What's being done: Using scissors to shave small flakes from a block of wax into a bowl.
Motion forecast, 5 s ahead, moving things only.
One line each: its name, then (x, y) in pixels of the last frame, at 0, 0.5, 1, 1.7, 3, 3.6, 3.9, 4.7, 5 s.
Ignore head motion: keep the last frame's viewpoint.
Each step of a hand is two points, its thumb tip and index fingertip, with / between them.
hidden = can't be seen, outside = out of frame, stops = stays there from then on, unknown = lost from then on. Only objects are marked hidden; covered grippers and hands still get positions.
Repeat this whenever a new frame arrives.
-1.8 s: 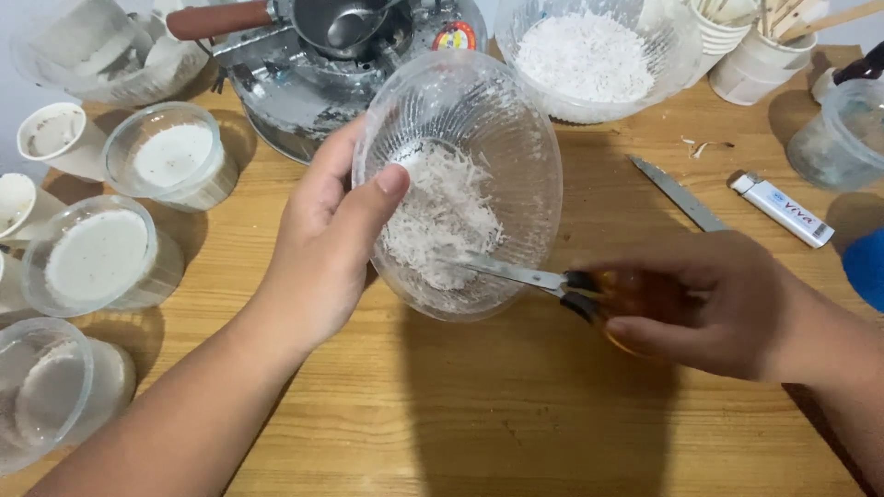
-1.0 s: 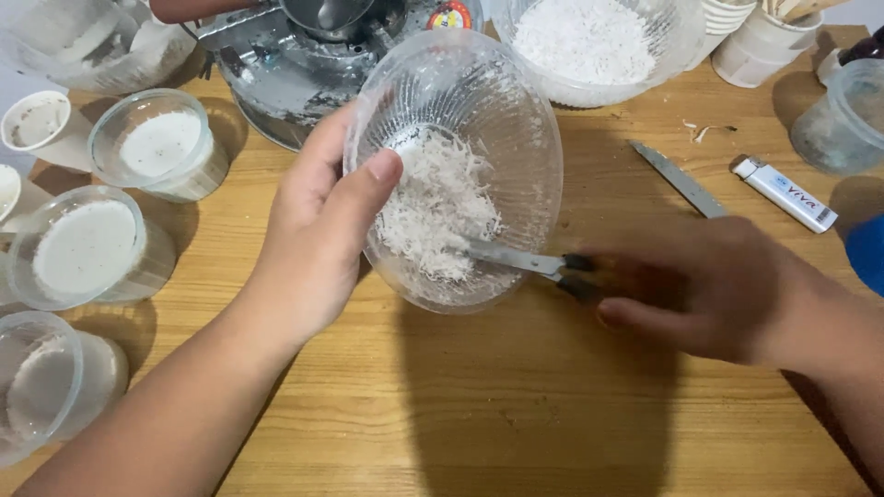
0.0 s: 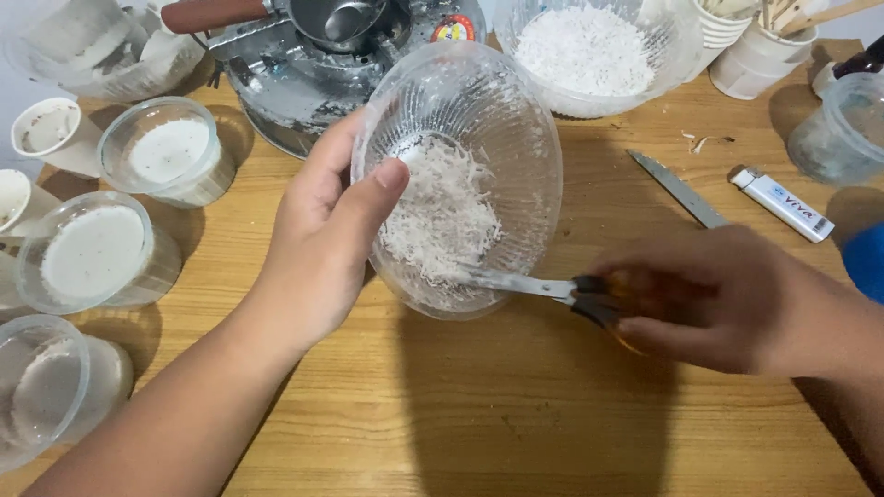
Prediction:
scissors with orange and black handles: (579, 291) (574, 277) (569, 268) (576, 263) (579, 253) (584, 268) (594, 288) (588, 294) (585, 297)
left hand: (393, 163)/(401, 99) (370, 155)/(365, 118) (390, 166)/(397, 109) (374, 152)/(392, 110) (374, 153)/(399, 111) (373, 151)/(395, 113) (379, 160)/(385, 100) (387, 166)/(404, 109) (387, 164)/(402, 109)
right hand: (622, 330)/(592, 284) (618, 310)/(588, 263) (615, 311)/(577, 253) (621, 294)/(582, 247) (622, 285)/(590, 232) (633, 306)/(602, 253) (650, 299)/(600, 284) (637, 311)/(588, 312) (633, 317)/(582, 307)

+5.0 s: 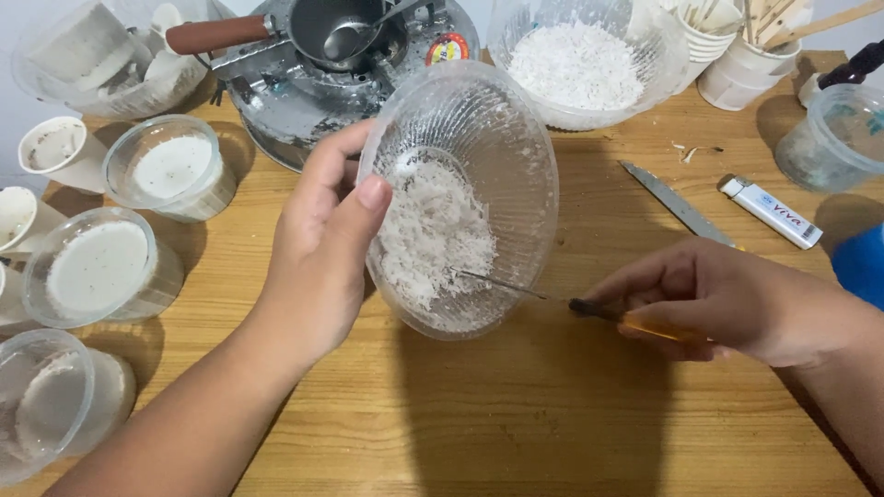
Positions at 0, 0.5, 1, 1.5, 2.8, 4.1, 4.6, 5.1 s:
clear ribbed plastic bowl of wax flakes: (459, 199) (459, 202) (457, 203) (465, 208) (475, 210) (458, 197) (460, 200) (464, 203)
scissors with orange and black handles: (579, 305) (580, 316) (579, 308) (587, 303) (575, 254) (572, 255) (560, 273) (561, 277)
left hand: (381, 180)/(396, 126) (380, 180)/(398, 129) (372, 173)/(397, 130) (386, 183)/(409, 130) (385, 181)/(406, 136) (369, 166)/(388, 123) stops
right hand: (625, 324)/(577, 314) (620, 357)/(573, 323) (614, 348)/(578, 319) (624, 338)/(588, 321) (605, 300)/(589, 236) (607, 303)/(589, 233) (597, 309)/(571, 255) (604, 318)/(573, 255)

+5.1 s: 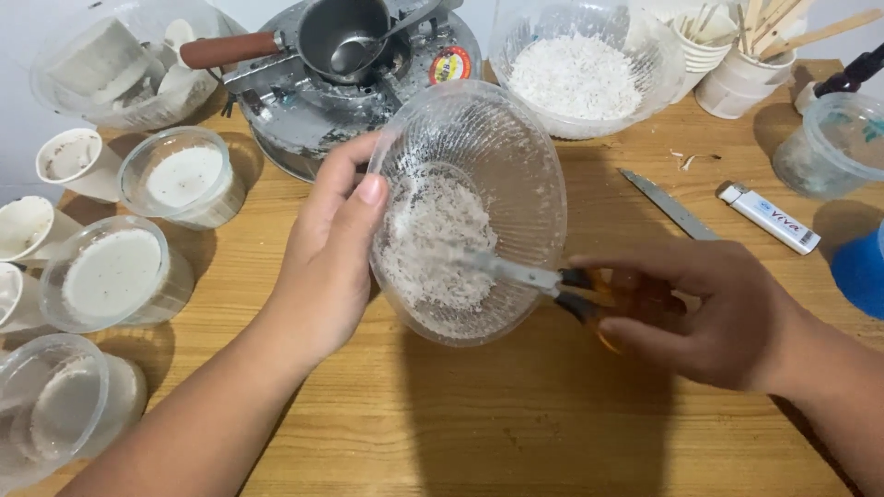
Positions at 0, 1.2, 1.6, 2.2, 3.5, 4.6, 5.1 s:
scissors with orange and black handles: (562, 284) (548, 303) (561, 289) (560, 283) (563, 282) (580, 279) (577, 282)
left hand: (377, 176)/(402, 139) (383, 182)/(408, 143) (381, 183)/(406, 142) (448, 237)/(398, 120) (400, 197)/(398, 141) (405, 196)/(412, 129) (401, 194)/(408, 125)
right hand: (605, 325)/(574, 263) (593, 335)/(549, 287) (604, 323)/(571, 274) (602, 316)/(566, 262) (607, 312)/(575, 258) (621, 317)/(588, 259) (617, 311)/(586, 267)

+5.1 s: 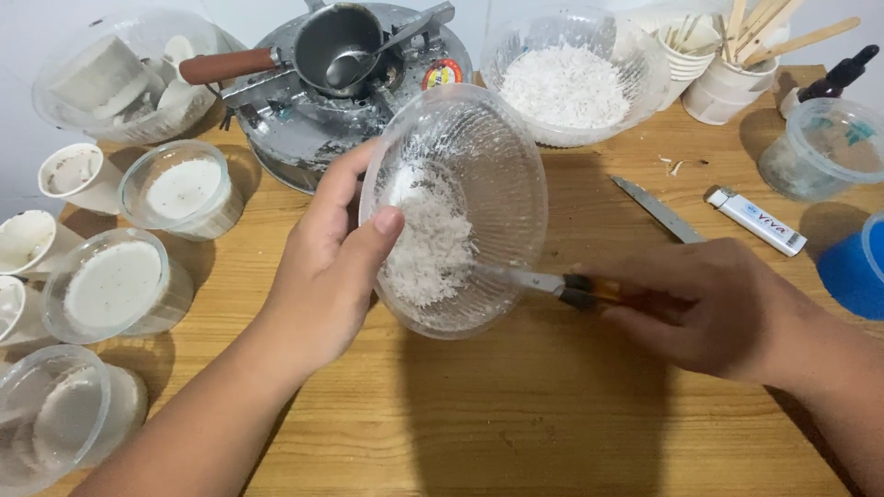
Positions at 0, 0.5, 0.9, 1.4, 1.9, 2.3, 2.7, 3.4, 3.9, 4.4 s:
scissors with orange and black handles: (568, 286) (571, 280) (572, 277) (576, 275) (573, 279) (561, 284) (575, 277) (562, 292) (566, 291) (548, 316)
right hand: (607, 313)/(576, 270) (615, 312)/(589, 257) (618, 306)/(577, 261) (616, 314)/(588, 254) (621, 314)/(595, 258) (603, 314)/(569, 273) (615, 319)/(596, 252) (605, 323)/(568, 275) (610, 324)/(575, 282) (591, 344)/(554, 299)

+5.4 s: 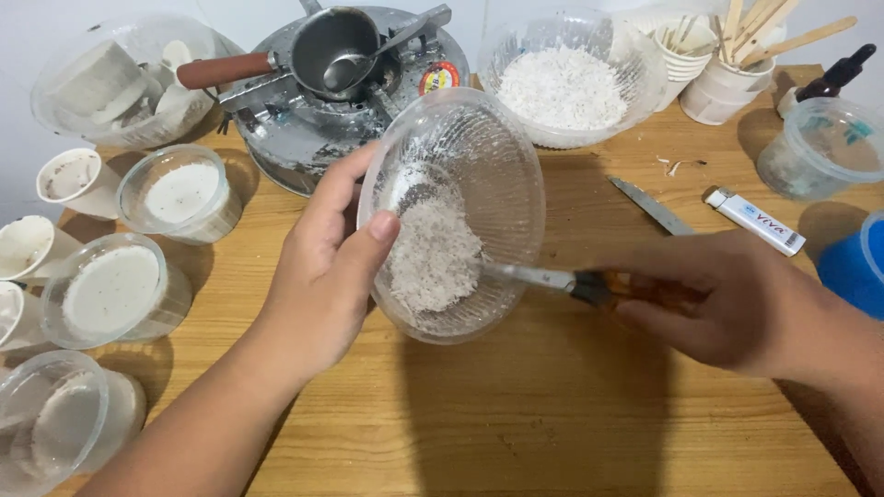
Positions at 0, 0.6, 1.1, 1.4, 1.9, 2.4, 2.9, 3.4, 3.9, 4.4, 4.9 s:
clear ribbed plastic bowl of wax flakes: (452, 215) (452, 215) (453, 215) (454, 216) (471, 232) (466, 224) (456, 218) stops
scissors with orange and black handles: (579, 283) (581, 273) (599, 270) (587, 273) (565, 276) (561, 283) (565, 291) (569, 285) (573, 275) (580, 277) (572, 292)
left hand: (390, 210)/(398, 140) (389, 212)/(397, 139) (391, 210)/(396, 137) (393, 213)/(398, 141) (404, 226)/(420, 155) (399, 216)/(413, 147) (390, 211)/(398, 143) stops
right hand: (625, 311)/(589, 279) (624, 296)/(594, 274) (646, 296)/(621, 253) (640, 293)/(607, 273) (603, 319)/(577, 240) (605, 307)/(562, 266) (607, 326)/(579, 260) (615, 309)/(581, 269) (618, 302)/(585, 258) (627, 311)/(598, 262) (614, 325)/(571, 273)

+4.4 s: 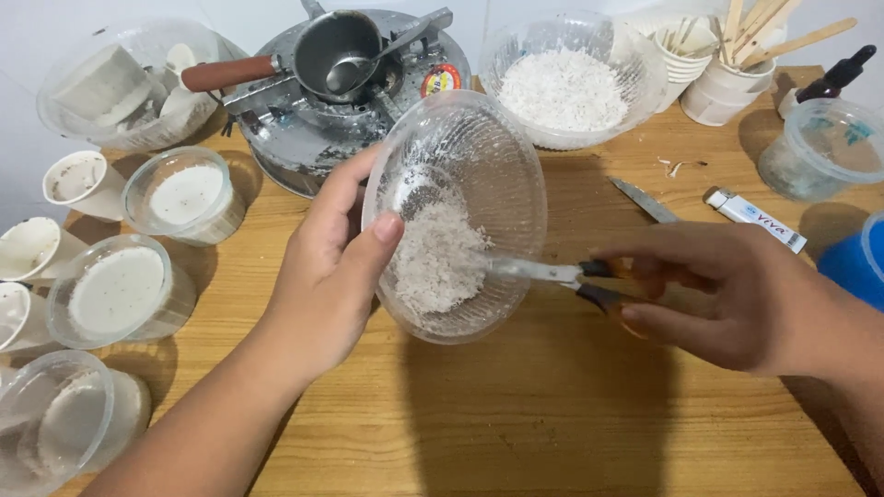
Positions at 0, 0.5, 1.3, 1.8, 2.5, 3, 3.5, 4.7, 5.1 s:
scissors with orange and black handles: (581, 277) (573, 292) (564, 285) (560, 273) (567, 289) (577, 277) (579, 276) (560, 299) (571, 283)
left hand: (395, 210)/(399, 140) (396, 214)/(399, 140) (401, 220)/(408, 145) (409, 226)/(418, 151) (398, 218)/(403, 147) (396, 218)/(404, 142) (395, 215)/(401, 142) (407, 221)/(413, 146) (404, 223)/(410, 147)
right hand: (628, 311)/(600, 262) (616, 324)/(573, 273) (614, 312)/(572, 268) (596, 318)/(579, 257) (609, 316)/(573, 275) (621, 316)/(592, 264) (624, 305)/(587, 264) (603, 336)/(562, 280) (615, 314)/(579, 269)

